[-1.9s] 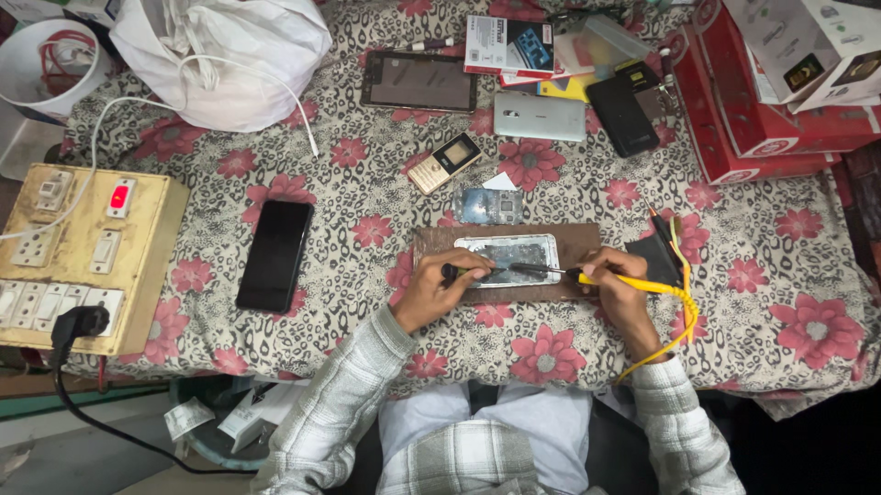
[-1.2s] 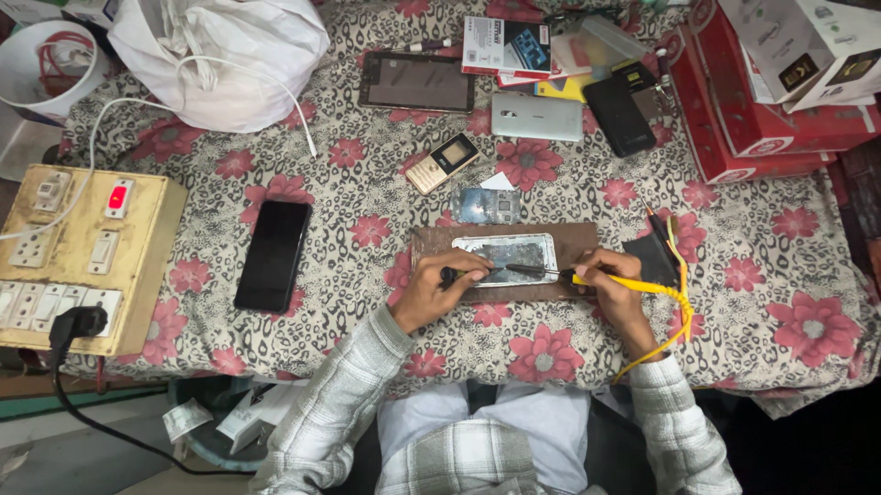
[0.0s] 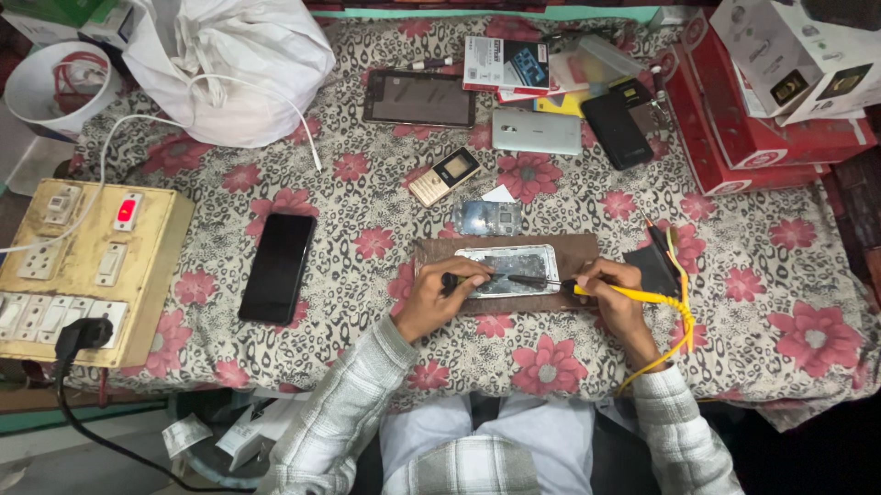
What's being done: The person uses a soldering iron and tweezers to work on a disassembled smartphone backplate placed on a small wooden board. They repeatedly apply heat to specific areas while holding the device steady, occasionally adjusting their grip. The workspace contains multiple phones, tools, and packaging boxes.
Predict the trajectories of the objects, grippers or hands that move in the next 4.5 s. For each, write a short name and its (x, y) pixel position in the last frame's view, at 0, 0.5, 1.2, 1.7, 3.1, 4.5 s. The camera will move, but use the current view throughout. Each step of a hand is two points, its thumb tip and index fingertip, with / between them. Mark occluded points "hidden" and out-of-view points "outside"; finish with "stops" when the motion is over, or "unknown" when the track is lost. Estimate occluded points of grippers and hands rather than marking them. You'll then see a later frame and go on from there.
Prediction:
black-handled tweezer tool: (465, 279) (465, 276) (464, 274) (466, 275) (467, 287) (461, 297)
left hand: (482, 279)/(488, 278) (481, 277)/(486, 274) (477, 274)/(485, 268) (484, 283)/(484, 273) (484, 293)/(490, 282) (480, 297)/(493, 293)

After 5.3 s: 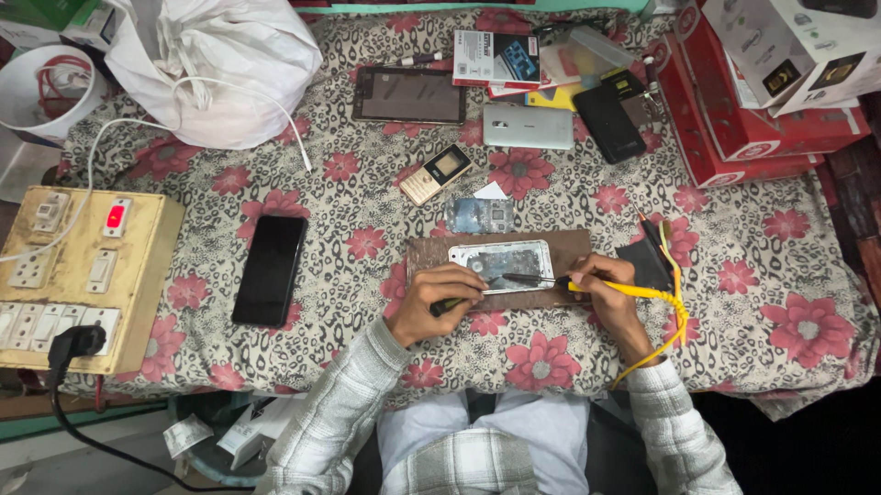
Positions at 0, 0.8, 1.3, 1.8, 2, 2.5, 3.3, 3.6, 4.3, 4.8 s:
black-handled tweezer tool: (453, 302) (448, 295) (454, 300) (455, 298) (457, 286) (456, 276) (455, 262) (454, 264) (451, 257) (467, 266)
left hand: (469, 302)/(480, 298) (470, 293)/(477, 289) (470, 301)/(480, 296) (479, 297)/(486, 292) (478, 296)/(479, 278) (475, 282)/(458, 256) (473, 269)/(473, 261) (476, 272)/(473, 263) (460, 266)/(439, 227) (472, 278)/(463, 239)

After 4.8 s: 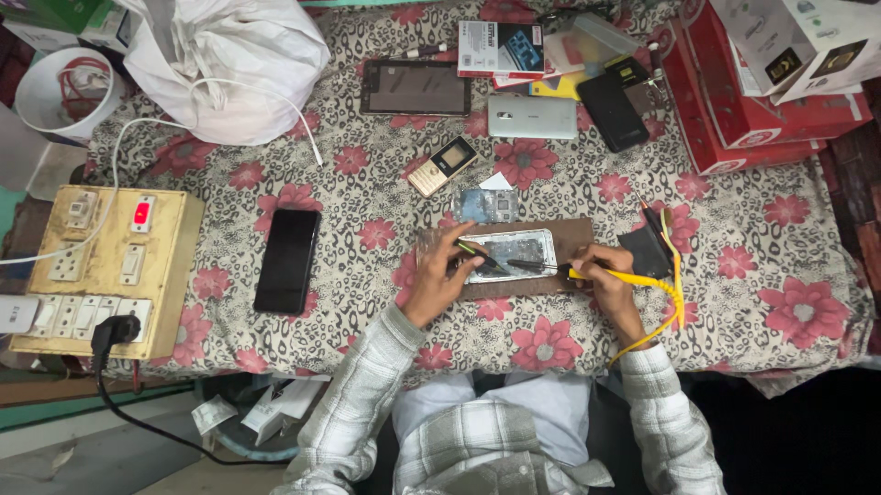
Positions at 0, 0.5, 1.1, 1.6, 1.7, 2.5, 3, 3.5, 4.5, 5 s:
black-handled tweezer tool: (474, 252) (469, 249) (469, 252) (469, 250) (469, 250) (457, 244) (460, 244) (457, 243) (460, 244) (474, 250)
left hand: (478, 263)/(469, 225) (470, 256)/(461, 222) (472, 259)/(465, 223) (471, 259)/(462, 225) (472, 259)/(463, 224) (461, 251)/(444, 227) (471, 258)/(443, 213) (468, 257)/(443, 209) (470, 259)/(446, 213) (485, 262)/(469, 231)
right hand: (580, 262)/(582, 273) (581, 264)/(578, 272) (580, 266)/(576, 273) (579, 263)/(578, 273) (579, 265)/(577, 273) (581, 259)/(576, 253) (579, 258)/(576, 248) (579, 266)/(577, 271) stops

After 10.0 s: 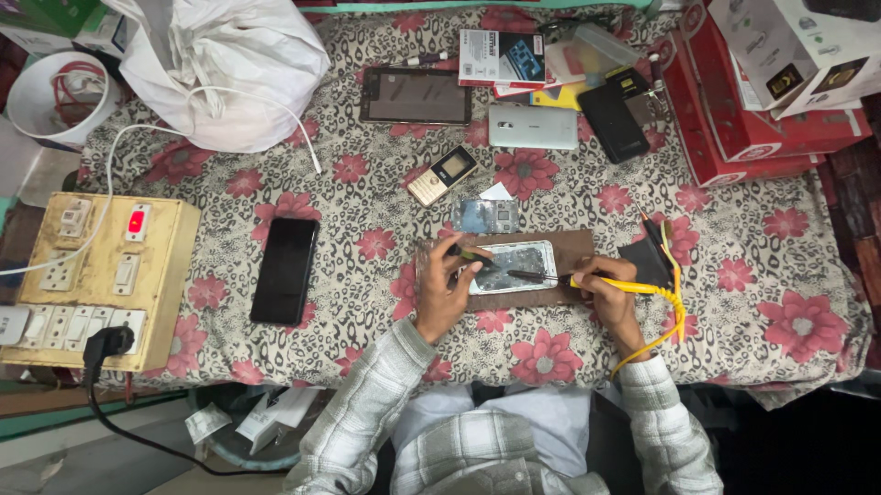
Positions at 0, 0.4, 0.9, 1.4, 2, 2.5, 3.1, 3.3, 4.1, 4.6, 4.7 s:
yellow soldering iron: (586, 282) (587, 281) (586, 280) (578, 279) (578, 279) (578, 279) (578, 280) (576, 282) (570, 289) (575, 282) (577, 281)
left hand: (480, 266)/(464, 236) (468, 260)/(446, 231) (472, 261)/(453, 232) (471, 262)/(451, 233) (477, 268)/(455, 238) (476, 266)/(456, 237) (475, 266)/(456, 238) (474, 265)/(456, 237) (467, 261)/(443, 231) stops
right hand: (584, 276)/(582, 282) (583, 276)/(581, 282) (582, 275)/(581, 281) (570, 275)/(566, 275) (570, 276)/(567, 277) (570, 276)/(567, 279) (572, 277)/(568, 279) (567, 279)/(565, 280) (557, 287)/(569, 294) (570, 277)/(570, 285) (571, 276)/(570, 284)

